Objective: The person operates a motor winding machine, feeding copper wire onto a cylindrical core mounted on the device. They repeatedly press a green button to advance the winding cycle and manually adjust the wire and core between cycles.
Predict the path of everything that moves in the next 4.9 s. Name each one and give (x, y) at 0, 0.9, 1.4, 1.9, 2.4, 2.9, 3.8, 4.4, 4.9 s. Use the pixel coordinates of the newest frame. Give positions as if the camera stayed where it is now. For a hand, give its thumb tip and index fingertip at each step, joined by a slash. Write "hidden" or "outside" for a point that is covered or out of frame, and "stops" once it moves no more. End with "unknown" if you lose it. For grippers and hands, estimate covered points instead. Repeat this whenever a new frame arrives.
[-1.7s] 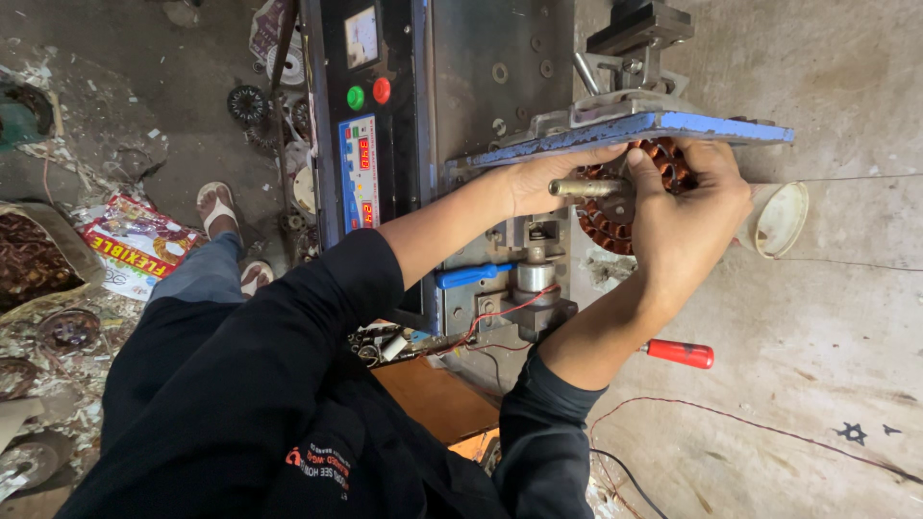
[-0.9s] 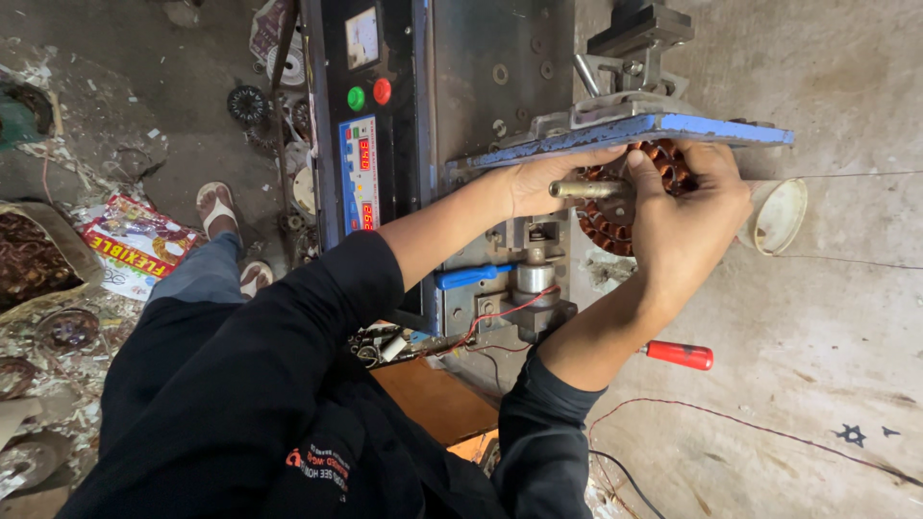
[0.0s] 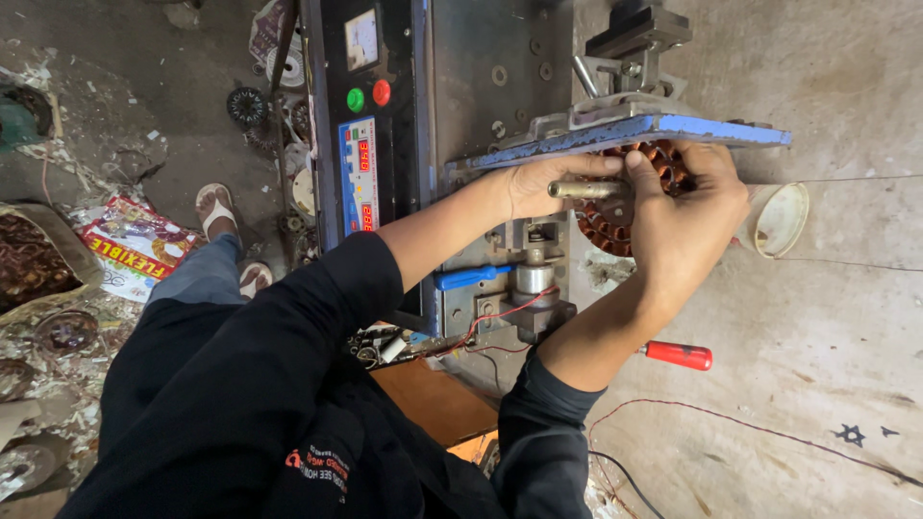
copper-wound stator with steel shaft: (633, 196) (635, 195) (634, 196) (635, 196) (634, 197) (637, 199) (647, 209) stops
metal winding arm with crank and counterweight: hidden hidden hidden hidden hidden (658, 2) (657, 15) (657, 22) (645, 16)
left hand: (612, 161)/(628, 149) (611, 156)/(629, 147) (612, 150)/(630, 146) (611, 149)/(628, 142) (611, 161)/(632, 150) (611, 153)/(630, 148) (720, 78)/(733, 75) outside (571, 227)/(586, 156)
right hand: (635, 157)/(663, 138) (637, 158)/(665, 140) (637, 158)/(665, 139) (636, 158)/(664, 142) (636, 158)/(664, 141) (639, 161)/(668, 140) (648, 177)/(674, 143) stops

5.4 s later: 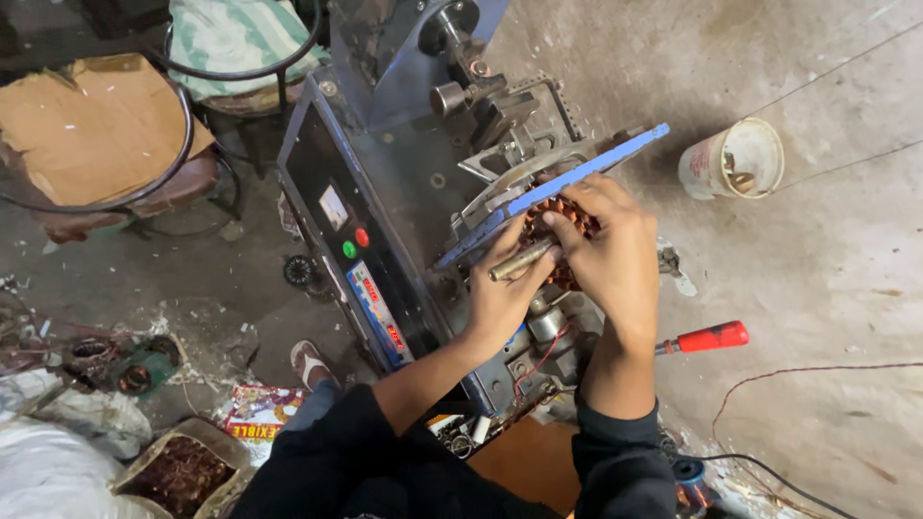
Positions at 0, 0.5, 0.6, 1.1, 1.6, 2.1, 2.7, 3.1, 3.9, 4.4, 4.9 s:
copper-wound stator with steel shaft: (565, 242) (562, 242) (561, 242) (560, 250) (559, 284) (570, 246) (569, 239) (572, 240) (574, 239) (581, 236) (568, 234)
left hand: (553, 257)/(528, 206) (541, 262)/(539, 211) (544, 262)/(543, 212) (546, 265)/(544, 218) (551, 299)/(561, 235) (526, 218)/(547, 208) (530, 207)/(549, 199) (531, 207)/(549, 199) (524, 204)/(546, 197) (529, 202)/(547, 195) (518, 253)/(533, 239)
right hand: (552, 217)/(562, 186) (553, 241)/(597, 210) (556, 244)/(596, 205) (556, 228)/(565, 216) (567, 281)/(575, 267) (565, 214)/(571, 193) (558, 203)/(566, 186) (556, 203)/(564, 189) (562, 200)/(567, 179) (562, 200)/(560, 175) (568, 184)/(578, 176)

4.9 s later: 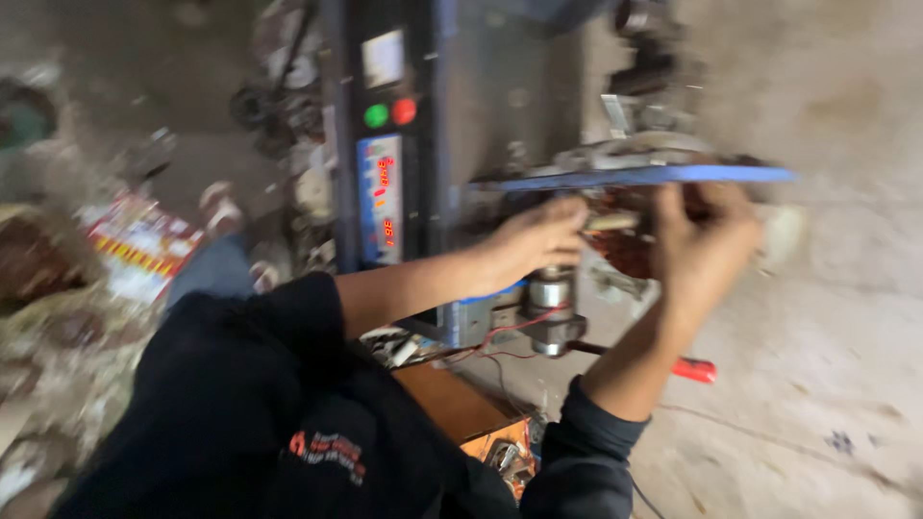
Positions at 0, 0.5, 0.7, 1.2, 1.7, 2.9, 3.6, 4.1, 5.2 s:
left hand: (576, 218)/(592, 214) (366, 185)/(369, 139) (358, 185)/(370, 143) (499, 227)/(515, 217) (630, 177)/(643, 162) (630, 176)/(645, 162) (619, 168)/(630, 157) (605, 169)/(629, 171) (611, 162)/(626, 161)
right hand: (673, 179)/(686, 178) (678, 174)/(695, 167) (683, 182)/(690, 178) (676, 184)/(695, 185) (671, 179)/(692, 187) (677, 172)/(697, 169) (669, 160)/(688, 150) (678, 160)/(693, 133) (686, 158)/(701, 131)

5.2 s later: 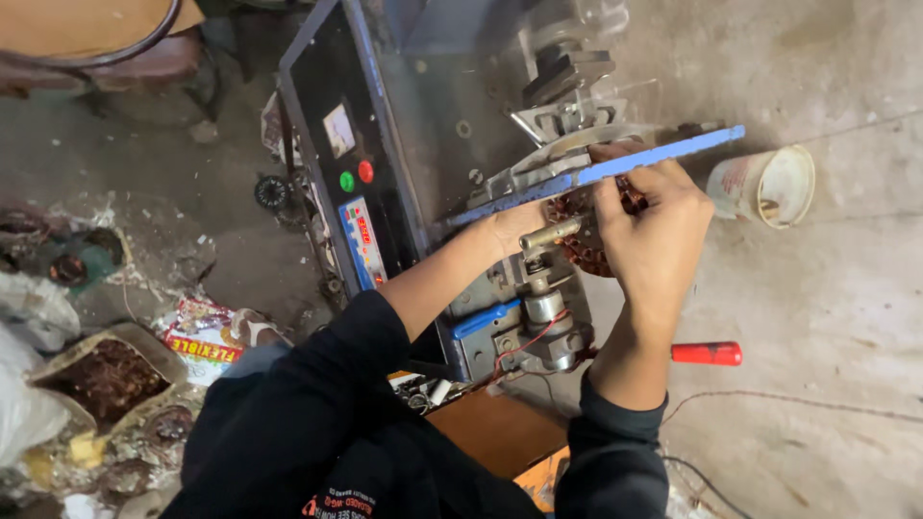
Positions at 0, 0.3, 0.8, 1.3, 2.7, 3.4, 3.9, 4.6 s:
left hand: (566, 173)/(584, 166) (571, 177)/(585, 164) (582, 183)/(592, 163) (585, 197)/(594, 162) (569, 179)/(587, 165) (572, 178)/(591, 169) (578, 196)/(592, 171) (565, 185)/(582, 161)
right hand: (601, 169)/(606, 142) (604, 178)/(619, 162) (608, 184)/(619, 156) (611, 181)/(622, 156) (601, 178)/(608, 147) stops

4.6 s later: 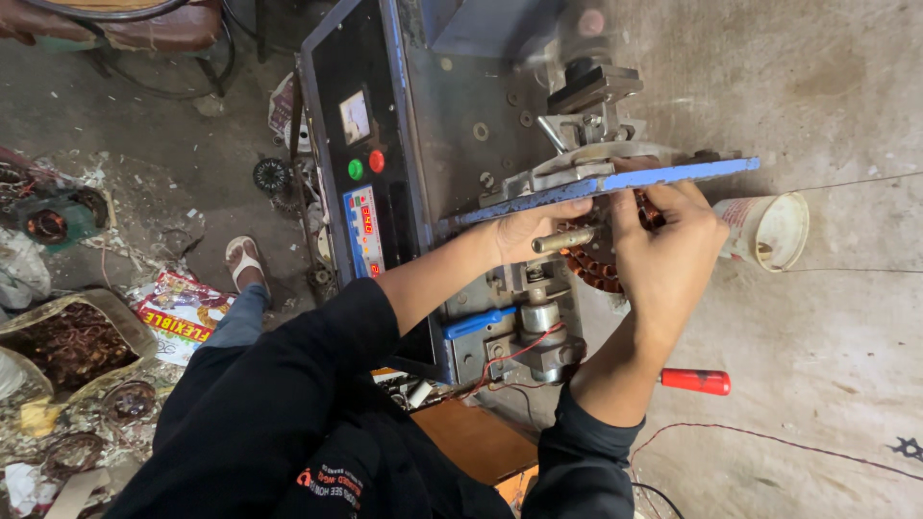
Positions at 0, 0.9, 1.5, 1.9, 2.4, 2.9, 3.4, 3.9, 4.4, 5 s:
left hand: (577, 195)/(595, 175) (585, 193)/(599, 181) (586, 194)/(600, 183) (581, 192)/(598, 176) (585, 197)/(598, 188) (589, 199)/(603, 195) (574, 195)/(592, 187) (561, 188)/(583, 177) (581, 195)/(594, 185) (575, 193)/(596, 185)
right hand: (620, 184)/(629, 158) (619, 187)/(630, 164) (620, 185)/(634, 162) (624, 188)/(643, 175) (622, 192)/(639, 180) (624, 192)/(641, 180) (613, 192)/(627, 182) (614, 191)/(631, 180) (614, 191)/(631, 183) (618, 198)/(637, 189)

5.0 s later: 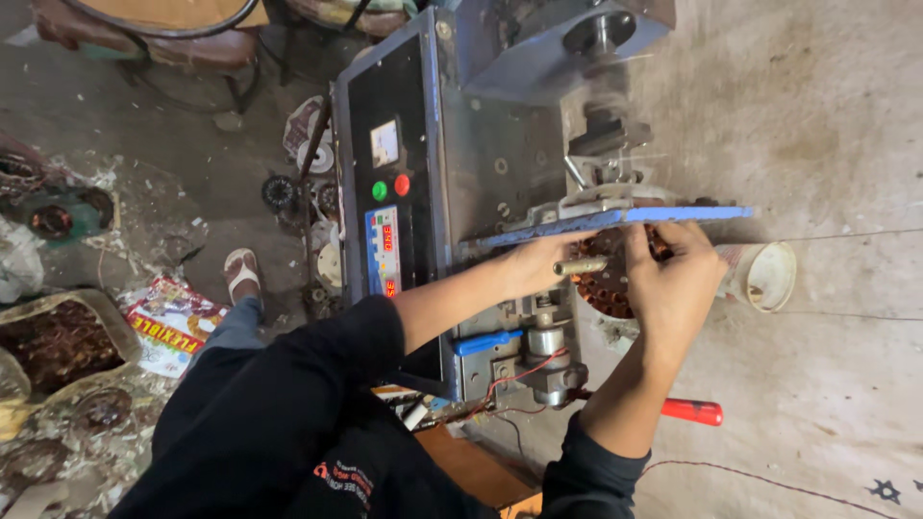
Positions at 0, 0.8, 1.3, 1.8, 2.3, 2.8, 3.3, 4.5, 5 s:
copper-wound stator with steel shaft: (619, 265) (618, 271) (613, 267) (607, 263) (605, 267) (578, 276) (540, 318) (351, 170) (172, 165)
blue-handled screwdriver: (490, 340) (490, 340) (490, 340) (490, 340) (490, 340) (490, 340) (490, 340) outside outside
metal winding arm with crank and counterweight: hidden (610, 107) (592, 100) (593, 92) (573, 101) (573, 101) hidden hidden hidden
left hand: (586, 220)/(605, 216) (463, 112)/(474, 109) (576, 128)/(599, 131) (554, 132)/(565, 63) (494, 248)/(509, 238) (559, 285)/(555, 229) (514, 324)/(530, 275) (388, 158)/(389, 154) (235, 151)/(239, 147)
right hand: (632, 221)/(648, 215) (631, 230)/(635, 206) (626, 229)/(637, 216) (620, 220)/(633, 209) (619, 221)/(633, 210) (595, 226)/(608, 216) (542, 317)/(566, 299) outside outside

